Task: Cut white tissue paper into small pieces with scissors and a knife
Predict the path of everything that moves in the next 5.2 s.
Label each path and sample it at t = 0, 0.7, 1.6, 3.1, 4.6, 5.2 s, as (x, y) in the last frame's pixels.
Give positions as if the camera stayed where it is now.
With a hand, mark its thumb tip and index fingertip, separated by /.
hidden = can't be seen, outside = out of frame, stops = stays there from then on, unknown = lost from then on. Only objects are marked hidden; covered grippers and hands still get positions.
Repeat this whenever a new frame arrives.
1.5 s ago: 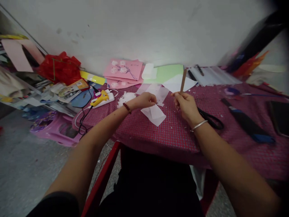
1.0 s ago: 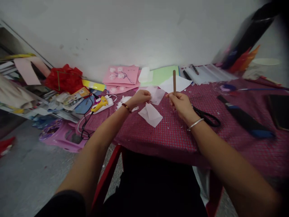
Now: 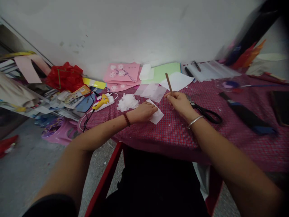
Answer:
long thin wooden knife: (169, 85) (165, 89) (176, 82) (177, 81) (167, 91) (169, 89)
white tissue paper sheet: (155, 113) (155, 110) (153, 102) (161, 110) stops
small white tissue square: hidden hidden (146, 123) (166, 94) (165, 99) (165, 102)
left hand: (151, 115)/(154, 114) (161, 99)/(159, 100) (152, 97)/(150, 97) (160, 92)/(165, 93) (164, 100)/(164, 102) (165, 103)/(164, 102)
right hand: (166, 96)/(165, 98) (163, 102)/(167, 104) (169, 93)/(170, 95) (171, 89)/(169, 101) (163, 102)/(170, 106) (165, 101)/(169, 103)

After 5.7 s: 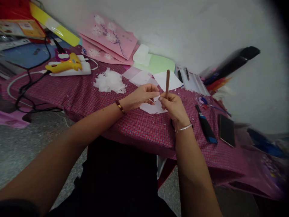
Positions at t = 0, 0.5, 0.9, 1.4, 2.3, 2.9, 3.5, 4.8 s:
long thin wooden knife: (168, 85) (189, 89) (186, 90) (186, 90) (185, 89) (187, 90) (186, 90) (183, 90)
left hand: (159, 95)/(158, 93) (160, 98)/(154, 98) (160, 98)/(156, 100) (159, 98)/(156, 101) (160, 98)/(158, 101) stops
right hand: (158, 98)/(159, 101) (179, 85)/(169, 92) (172, 88)/(166, 93) (173, 88)/(165, 93) (171, 88)/(164, 94) (171, 88)/(166, 93) (171, 88)/(165, 93) (167, 90)/(162, 94)

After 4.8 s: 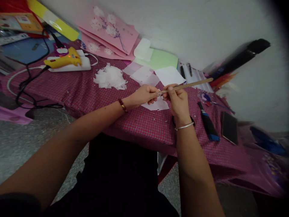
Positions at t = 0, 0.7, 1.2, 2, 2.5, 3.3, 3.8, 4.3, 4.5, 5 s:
left hand: (160, 95)/(160, 99) (159, 95)/(159, 99) (159, 95)/(160, 98) (160, 95)/(158, 99) (160, 95)/(161, 98) (160, 93)/(158, 96) (158, 93)/(156, 93) (159, 98)/(160, 95) (160, 95)/(159, 96) (155, 90)/(154, 95)

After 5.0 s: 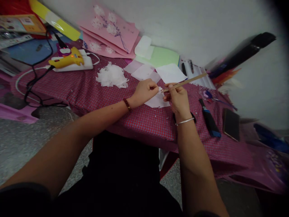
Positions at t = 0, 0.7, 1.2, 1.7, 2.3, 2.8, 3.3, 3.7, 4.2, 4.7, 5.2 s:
long thin wooden knife: (186, 83) (170, 90) (174, 97) (183, 93) (179, 94) (183, 93) (188, 92) (182, 96) (187, 93) (198, 89) (188, 87)
white tissue paper sheet: (157, 100) (157, 100) (157, 100) (157, 100) (157, 100) (157, 100) (157, 100) (157, 100) (157, 100) (174, 100) (196, 90)
small white tissue square: (160, 90) (157, 85) (160, 86) (163, 86) (162, 88) (162, 86) (154, 83) (158, 84) hidden hidden hidden
left hand: (156, 88)/(155, 93) (156, 82)/(155, 86) (161, 90)/(158, 89) (160, 88)/(160, 92) (158, 89)/(158, 94) (156, 88)/(153, 95) (154, 85)/(153, 90) (157, 84)/(155, 88) (107, 57)/(109, 47) (159, 109)/(156, 104) (160, 84)/(161, 81)
right hand: (169, 82)/(166, 86) (157, 89)/(163, 87) (158, 89)/(161, 94) (160, 90)/(164, 94) (163, 90)/(164, 91) (166, 89)/(168, 92) (171, 87)/(173, 91) (161, 91)/(162, 92) (169, 85)/(169, 87) (179, 83)/(180, 84) (174, 85)/(174, 79)

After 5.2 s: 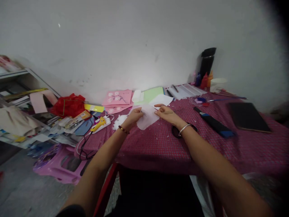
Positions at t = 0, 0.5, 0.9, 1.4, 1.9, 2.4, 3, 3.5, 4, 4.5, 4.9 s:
long thin wooden knife: (165, 109) (170, 110) (163, 121) (156, 116) (160, 118) (160, 117) (162, 116) (161, 118) (161, 118) (161, 117) (160, 115)
white tissue paper sheet: (147, 116) (148, 125) (143, 130) (138, 131) (141, 133) stops
left hand: (145, 116)/(146, 114) (149, 116)/(150, 117) (147, 120)/(149, 119) (147, 121)/(145, 124) (148, 122)/(147, 123) (149, 123)/(150, 124) (149, 122)/(149, 126) (149, 122)/(148, 126) (149, 122)/(147, 127) (149, 123)/(148, 127) (148, 124)/(148, 127)
right hand: (154, 112)/(154, 108) (154, 118)/(158, 119) (152, 127)/(156, 127) (145, 119)/(147, 120) (147, 121)/(150, 121) (147, 121)/(150, 122) (147, 119)/(151, 120) (148, 121)/(150, 123) stops

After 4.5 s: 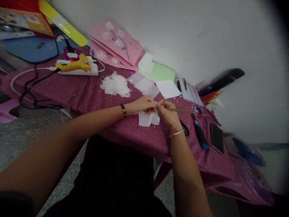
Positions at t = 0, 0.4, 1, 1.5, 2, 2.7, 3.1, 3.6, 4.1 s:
long thin wooden knife: (178, 110) (179, 108) (179, 109) (185, 113) (176, 106) (180, 105) (183, 103) stops
left hand: (156, 106)/(154, 111) (154, 108)/(155, 111) (156, 106)/(156, 112) (155, 105)/(156, 109) (156, 101)/(155, 104) (158, 102)/(158, 102) (159, 103)/(154, 108) stops
right hand: (156, 105)/(158, 108) (157, 104)/(159, 109) (159, 105)/(158, 106) (172, 101)/(168, 103) (167, 101)/(162, 98) (170, 99)/(165, 100) stops

